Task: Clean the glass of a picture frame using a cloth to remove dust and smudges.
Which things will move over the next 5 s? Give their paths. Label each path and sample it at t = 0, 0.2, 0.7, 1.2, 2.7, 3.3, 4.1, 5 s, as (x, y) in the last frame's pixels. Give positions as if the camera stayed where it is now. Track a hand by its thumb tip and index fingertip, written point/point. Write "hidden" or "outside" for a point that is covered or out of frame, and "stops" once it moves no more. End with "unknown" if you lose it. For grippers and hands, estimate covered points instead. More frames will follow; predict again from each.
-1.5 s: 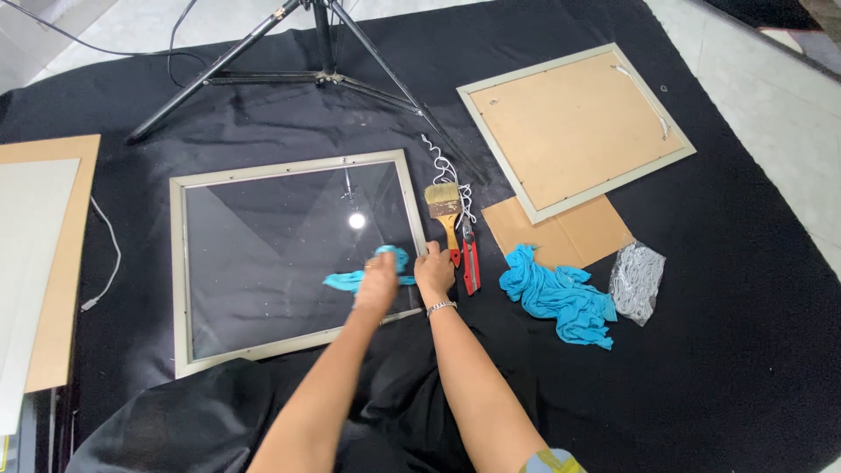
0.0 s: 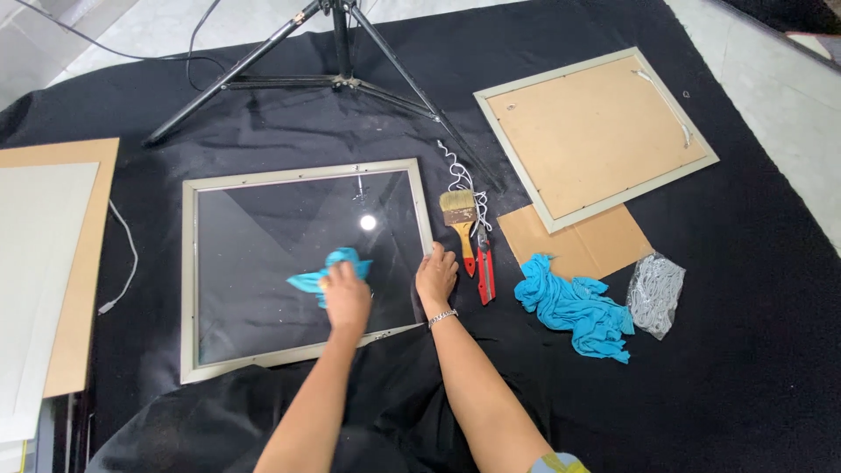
small turquoise cloth: (331, 272) (384, 263) (327, 263) (219, 289) (213, 277) (387, 244) (214, 271) (393, 241)
left hand: (358, 286)/(355, 276) (411, 282)/(410, 267) (324, 278)/(328, 272) (231, 298)/(221, 290) (215, 296)/(205, 282) (399, 260)/(408, 242) (215, 291)/(208, 274) (409, 253)/(414, 238)

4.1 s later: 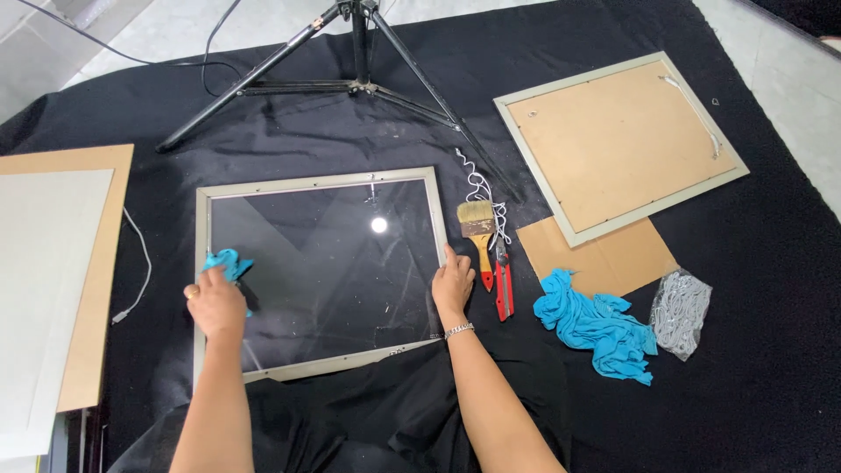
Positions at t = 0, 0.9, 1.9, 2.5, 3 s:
small turquoise cloth: (226, 267) (404, 240) (239, 262) (407, 246) (263, 259)
left hand: (227, 287)/(220, 270) (420, 253)/(426, 238) (255, 281)/(240, 268) (431, 269)/(422, 251) (273, 277)/(270, 274)

